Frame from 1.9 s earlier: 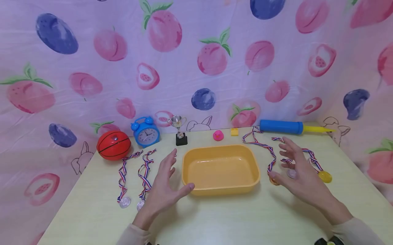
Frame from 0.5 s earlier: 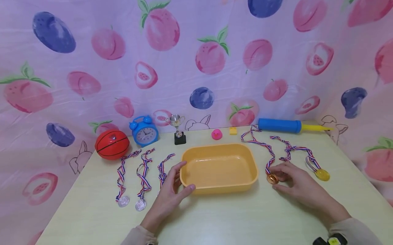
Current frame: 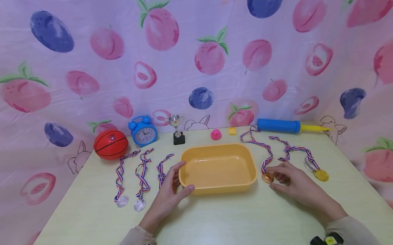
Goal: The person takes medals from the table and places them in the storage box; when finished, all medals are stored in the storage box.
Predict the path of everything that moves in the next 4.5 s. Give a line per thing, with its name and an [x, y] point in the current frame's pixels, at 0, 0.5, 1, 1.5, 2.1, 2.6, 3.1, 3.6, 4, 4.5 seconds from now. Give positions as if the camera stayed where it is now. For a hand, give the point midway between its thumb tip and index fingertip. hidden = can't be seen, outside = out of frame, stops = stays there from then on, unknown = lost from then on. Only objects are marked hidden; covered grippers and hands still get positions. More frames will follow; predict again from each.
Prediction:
bronze medal with striped ribbon: [268, 178] [268, 183] [265, 180] [265, 181] [271, 184] [271, 183] [273, 171] [273, 159] [267, 153] [267, 152]
right hand: [261, 174] [261, 177] [257, 176] [256, 175] [259, 180] [260, 178] [263, 166] [262, 154] [258, 147] [257, 146]

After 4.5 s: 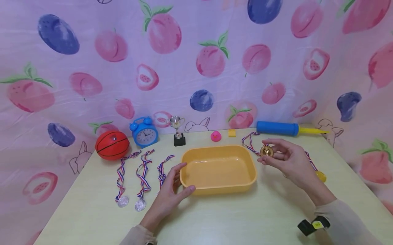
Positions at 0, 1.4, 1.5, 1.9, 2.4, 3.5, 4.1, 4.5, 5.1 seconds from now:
bronze medal with striped ribbon: [266, 152] [249, 104] [248, 102] [234, 89] [227, 114] [233, 157] [232, 164] [229, 172] [229, 173]
right hand: [256, 147] [242, 105] [239, 103] [228, 92] [223, 115] [228, 154] [226, 162] [227, 162] [237, 152]

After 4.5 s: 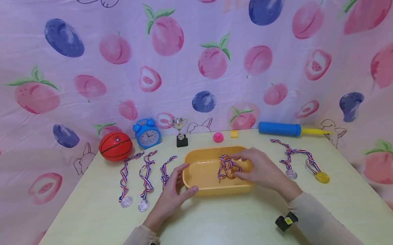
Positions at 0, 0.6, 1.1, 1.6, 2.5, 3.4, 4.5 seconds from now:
right hand: [229, 163] [240, 153] [257, 145] [278, 149] [280, 162] [281, 169] [280, 172]

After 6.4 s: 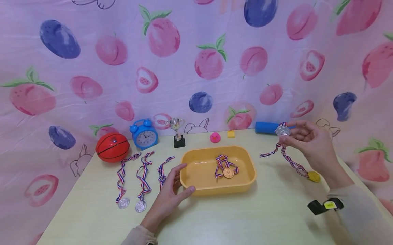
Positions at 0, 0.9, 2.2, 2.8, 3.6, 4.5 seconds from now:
silver medal with striped ribbon: [282, 132] [258, 119] [240, 155] [237, 181] stops
right hand: [276, 131] [254, 119] [237, 151] [241, 155] [258, 151] [303, 158]

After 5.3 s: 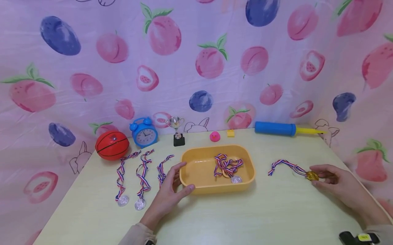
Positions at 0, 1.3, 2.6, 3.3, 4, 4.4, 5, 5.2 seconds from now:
gold medal with striped ribbon: [312, 176] [311, 177] [299, 165] [284, 144] [260, 121] [244, 121] [227, 129] [224, 134]
right hand: [302, 170] [296, 172] [292, 162] [278, 141] [255, 123] [241, 123] [225, 129] [222, 134]

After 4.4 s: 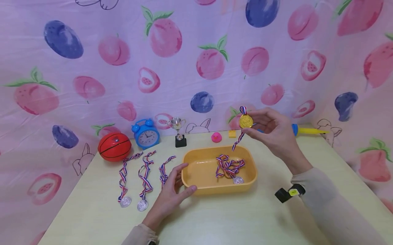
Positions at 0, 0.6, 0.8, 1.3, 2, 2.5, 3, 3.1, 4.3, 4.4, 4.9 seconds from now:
gold medal with striped ribbon: [246, 122] [228, 130] [226, 134] [224, 151] [226, 181] stops
right hand: [243, 123] [226, 130] [223, 134] [222, 149] [230, 162] [242, 159] [250, 161] [249, 163] stops

